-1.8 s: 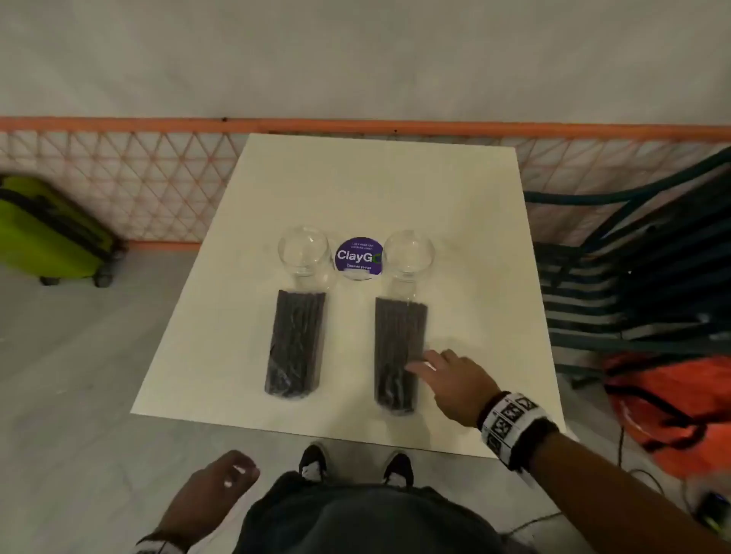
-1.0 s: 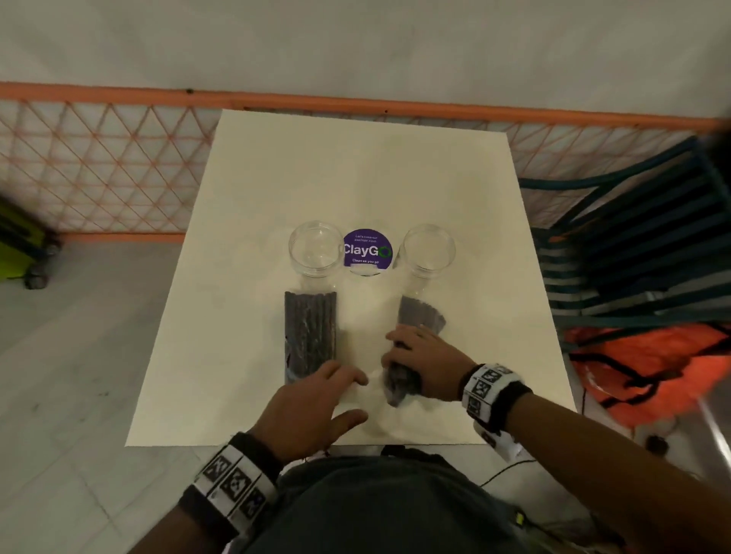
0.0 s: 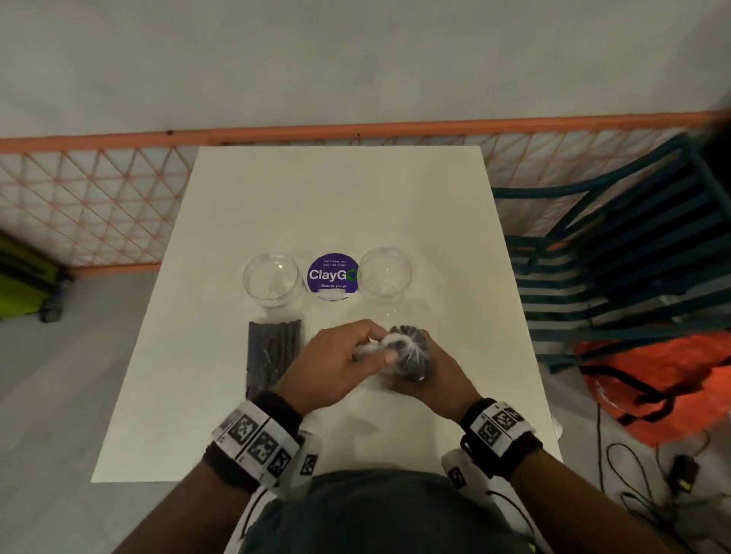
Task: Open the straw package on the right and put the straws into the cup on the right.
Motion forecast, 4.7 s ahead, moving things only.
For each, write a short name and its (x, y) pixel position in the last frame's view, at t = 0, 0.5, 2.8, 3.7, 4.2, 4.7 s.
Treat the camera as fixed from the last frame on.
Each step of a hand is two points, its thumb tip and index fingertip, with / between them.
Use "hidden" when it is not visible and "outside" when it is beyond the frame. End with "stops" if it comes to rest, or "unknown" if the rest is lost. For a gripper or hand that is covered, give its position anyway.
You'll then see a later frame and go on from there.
bundle of thin black straws: (405, 353) (411, 342) (391, 367) (399, 363) stops
clear plastic straw wrapper: (400, 351) (404, 331) (410, 358) (406, 357) (393, 357) (398, 358)
left hand: (395, 355)/(391, 346) (420, 321)/(424, 309) (391, 373)/(386, 332) (402, 379)/(390, 354) (404, 407)/(387, 350) (401, 377)/(388, 351)
right hand: (382, 386)/(392, 338) (429, 360)/(442, 300) (384, 374)/(374, 344) (385, 384)/(402, 325) (385, 384)/(389, 351) (384, 400)/(392, 356)

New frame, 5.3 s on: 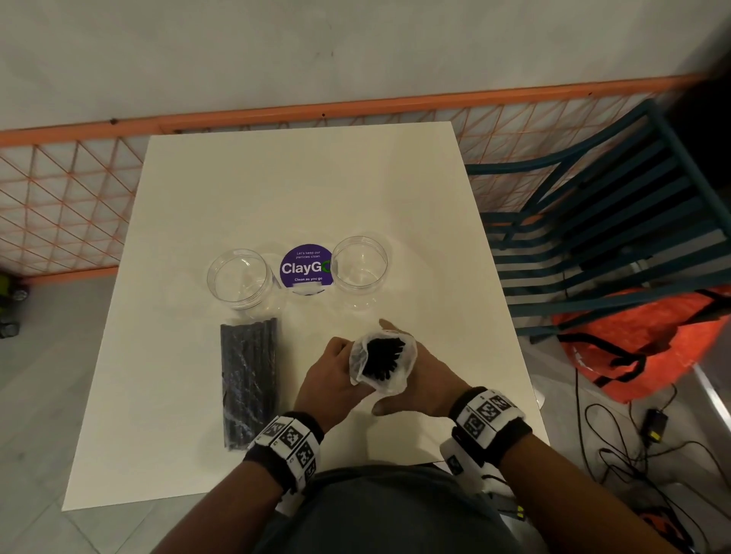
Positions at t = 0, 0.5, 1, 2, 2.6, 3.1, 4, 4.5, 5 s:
bundle of thin black straws: (382, 360) (374, 342) (356, 351) (380, 253) (376, 236) (382, 201) (372, 245) (364, 258) (364, 258)
clear plastic straw wrapper: (382, 363) (374, 358) (359, 360) (395, 225) (380, 199) (392, 170) (379, 205) (456, 141) (541, 214)
left hand: (381, 378)/(370, 358) (387, 379)/(359, 310) (373, 338)/(360, 321) (338, 288)/(357, 293) (344, 274)/(344, 259) (308, 351)/(311, 346) (289, 418)/(288, 414) (282, 431)/(282, 426) (287, 436)/(287, 430)
right hand: (367, 407)/(378, 333) (363, 364)/(372, 333) (355, 366)/(363, 317) (342, 273)/(357, 256) (345, 245)/(351, 228) (356, 198)/(371, 180) (350, 227)/(375, 205) (434, 139)/(453, 125) (550, 212)/(531, 203)

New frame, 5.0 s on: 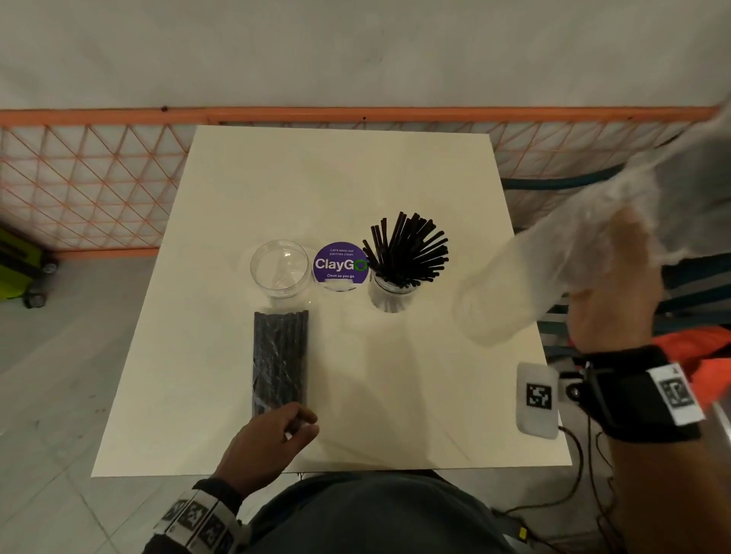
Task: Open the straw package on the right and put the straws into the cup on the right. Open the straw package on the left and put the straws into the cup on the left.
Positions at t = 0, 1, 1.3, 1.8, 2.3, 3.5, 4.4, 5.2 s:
bundle of thick black straws: (280, 364) (280, 364) (280, 364) (272, 367) (266, 343) (234, 366) (263, 361) (269, 339)
clear plastic straw wrapper: (280, 364) (280, 364) (280, 364) (272, 367) (266, 345) (224, 362) (262, 342) (265, 323)
left hand: (317, 425)/(316, 420) (253, 391)/(256, 387) (254, 414)/(236, 381) (263, 408)/(248, 363) (220, 339)/(243, 335) (204, 315)/(209, 309) (231, 302)/(225, 291) (262, 377)/(238, 312)
right hand: (611, 227)/(590, 217) (390, 363)/(395, 350) (326, 411)/(297, 380) (279, 419)/(280, 362) (296, 356)/(284, 323) (288, 331)/(298, 299) (236, 388)/(269, 297) (250, 370)/(281, 307)

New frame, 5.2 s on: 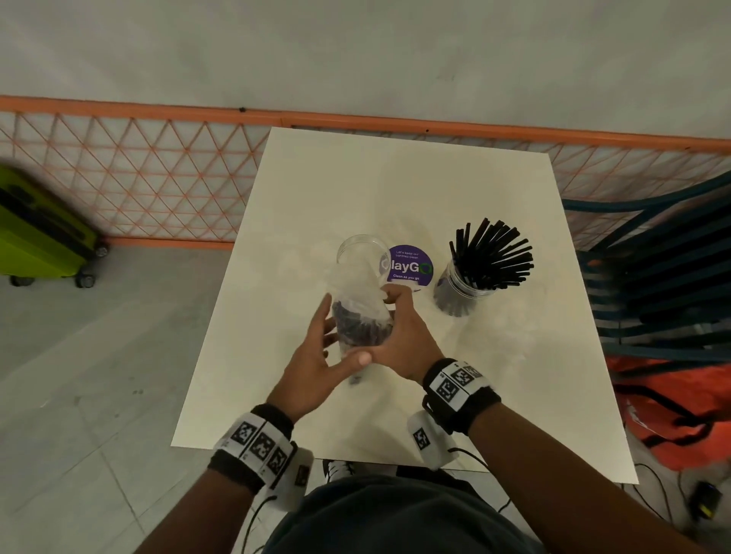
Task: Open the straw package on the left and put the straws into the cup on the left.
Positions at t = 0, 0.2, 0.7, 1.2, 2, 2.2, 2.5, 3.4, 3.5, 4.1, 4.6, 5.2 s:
bundle of thick black straws: (363, 327) (366, 331) (364, 338) (364, 334) (365, 333) (366, 330) (357, 330) (353, 338) (354, 340) (334, 325) (402, 205) (389, 205)
clear plastic straw wrapper: (361, 311) (369, 322) (364, 331) (364, 334) (362, 348) (363, 352) (355, 351) (352, 374) (352, 384) (297, 367) (424, 155) (404, 167)
left hand: (373, 359)/(338, 298) (370, 346)/(353, 303) (370, 367)/(354, 328) (373, 356)/(353, 323) (369, 357)/(356, 323) (372, 356)/(358, 323) (378, 363)/(358, 320) (329, 291)/(360, 301) (336, 300)/(364, 302) (308, 277)/(341, 287) (344, 238)/(357, 216) (332, 253)/(349, 224)
right hand: (349, 353)/(379, 297) (355, 368)/(361, 321) (353, 370)/(361, 328) (362, 370)/(380, 290) (351, 372)/(360, 319) (353, 367)/(360, 336) (355, 362)/(361, 333) (348, 348)/(327, 317) (346, 341)/(322, 319) (334, 335)/(331, 283) (372, 220)/(382, 211) (365, 213)/(380, 197)

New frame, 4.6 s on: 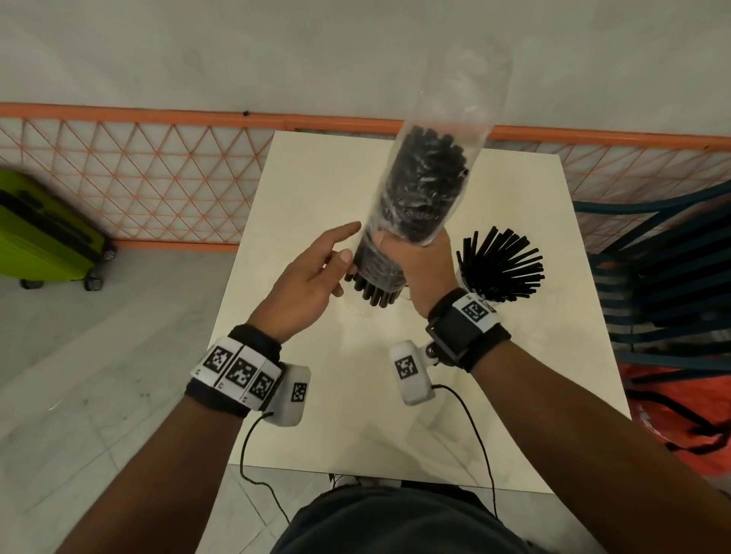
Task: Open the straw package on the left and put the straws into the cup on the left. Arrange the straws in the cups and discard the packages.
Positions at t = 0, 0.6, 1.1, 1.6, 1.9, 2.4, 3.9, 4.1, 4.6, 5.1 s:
bundle of thick black straws: (405, 217) (393, 216) (374, 253) (370, 255) (374, 263) (374, 263) (384, 250) (384, 248) (372, 248) (372, 247)
clear plastic straw wrapper: (428, 166) (410, 177) (382, 192) (403, 165) (490, 139) (491, 304) (455, 413) stops
left hand: (346, 252)/(359, 229) (335, 264)/(352, 234) (328, 279)/(337, 250) (330, 323)/(326, 300) (328, 332)/(325, 310) (333, 369)/(335, 360) (408, 287)/(373, 232) (402, 271)/(381, 232) (388, 267)/(372, 234) (395, 269)/(369, 239)
right hand: (375, 233)/(385, 223) (368, 224)/(383, 206) (351, 250)/(376, 223) (371, 217)/(387, 205) (429, 153)/(452, 124) (448, 364)/(462, 346) (378, 273)/(400, 239) (385, 266)/(391, 239) (352, 253)/(374, 206) (356, 244)/(367, 225)

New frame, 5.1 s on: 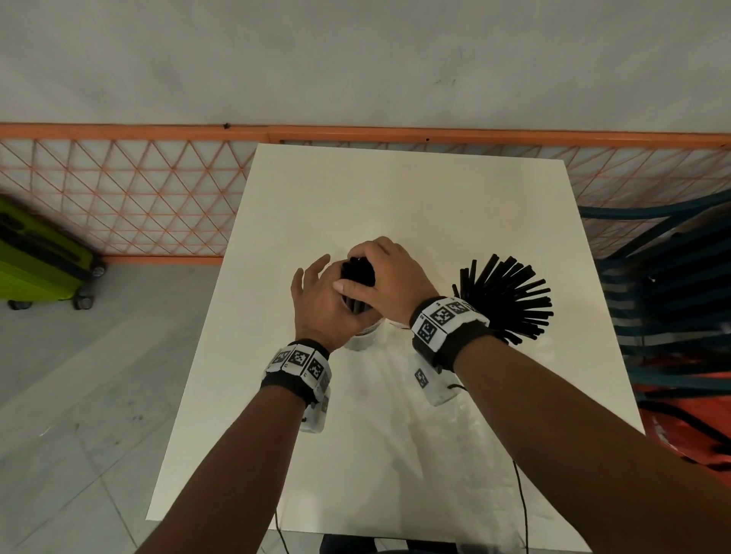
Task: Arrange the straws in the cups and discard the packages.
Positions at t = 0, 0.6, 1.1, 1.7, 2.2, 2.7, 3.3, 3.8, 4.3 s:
bundle of thin black straws: (500, 300) (500, 300) (500, 300) (500, 300) (500, 300) (500, 300) (521, 291) (531, 289) (535, 288)
left hand: (383, 306)/(355, 270) (382, 305)/(355, 264) (375, 305)/(358, 265) (374, 298)/(357, 270) (386, 320)/(313, 252) (480, 378)/(426, 292) (528, 327)/(510, 280) (523, 310)/(508, 279) (522, 308)/(521, 279)
right hand: (338, 282)/(352, 257) (337, 290)/(362, 234) (338, 308)/(365, 244) (341, 319)/(367, 241) (455, 249)/(474, 198) (528, 341)/(565, 271) (504, 284)/(515, 260) (530, 273)/(531, 252) (520, 273)/(520, 262)

